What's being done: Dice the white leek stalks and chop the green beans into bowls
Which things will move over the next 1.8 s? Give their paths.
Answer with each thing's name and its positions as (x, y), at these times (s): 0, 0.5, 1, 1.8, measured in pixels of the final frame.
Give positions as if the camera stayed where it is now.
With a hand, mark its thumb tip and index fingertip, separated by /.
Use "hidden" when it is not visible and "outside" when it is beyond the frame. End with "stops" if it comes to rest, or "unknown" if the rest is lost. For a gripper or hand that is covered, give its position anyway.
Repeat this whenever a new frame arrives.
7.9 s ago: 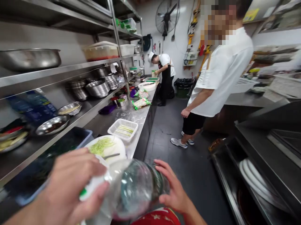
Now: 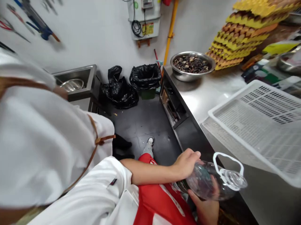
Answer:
clear plastic water bottle with green label: (211, 181) (162, 85) (116, 73) (94, 75)
left hand: (197, 151)/(197, 160) (152, 76)/(156, 81) (107, 74)/(112, 76) (81, 76)/(87, 78)
right hand: (187, 185)/(208, 174) (155, 95)/(164, 89) unknown

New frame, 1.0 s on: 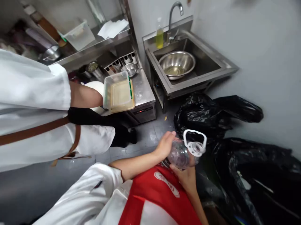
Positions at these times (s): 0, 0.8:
clear plastic water bottle with green label: (182, 153) (172, 102)
left hand: (175, 133)/(176, 140) (158, 90)/(161, 97)

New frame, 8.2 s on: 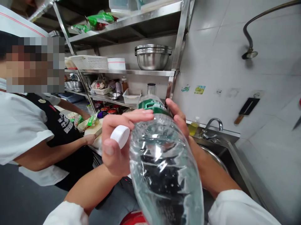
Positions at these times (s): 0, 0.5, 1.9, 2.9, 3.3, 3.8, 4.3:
clear plastic water bottle with green label: (163, 159) (139, 153) (144, 201) (141, 199) stops
white bottle cap: (120, 136) (115, 154) (123, 192) (121, 190) stops
left hand: (106, 140)/(137, 132) (108, 155)/(121, 151) (126, 195)/(130, 191) (124, 195)/(127, 188) (124, 193)/(127, 188) (125, 194)/(127, 188) (126, 191)/(124, 189)

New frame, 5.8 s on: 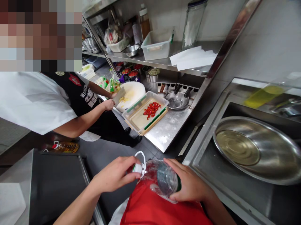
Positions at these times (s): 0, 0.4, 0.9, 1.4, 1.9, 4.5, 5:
clear plastic water bottle with green label: (161, 178) (161, 176) (161, 174) (162, 173) (162, 167) (85, 118) (96, 108)
white bottle cap: (137, 168) (137, 168) (138, 165) (140, 164) (140, 157) (80, 118) (87, 100)
left hand: (140, 174)/(140, 169) (140, 174)/(139, 169) (147, 170)/(139, 167) (148, 167)/(141, 165) (149, 165)/(138, 166) (84, 115)/(84, 117) (90, 99)/(90, 100)

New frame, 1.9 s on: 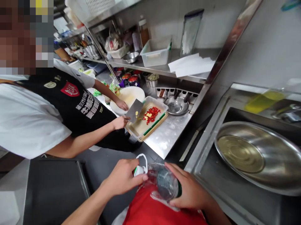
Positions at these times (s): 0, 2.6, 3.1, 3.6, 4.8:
clear plastic water bottle with green label: (162, 182) (84, 127) (96, 116) (94, 110) hidden
white bottle cap: (138, 171) (79, 127) (87, 108) (90, 105) hidden
left hand: (149, 181)/(137, 181) (83, 124)/(83, 126) (90, 108)/(90, 108) (92, 107)/(91, 107) unknown

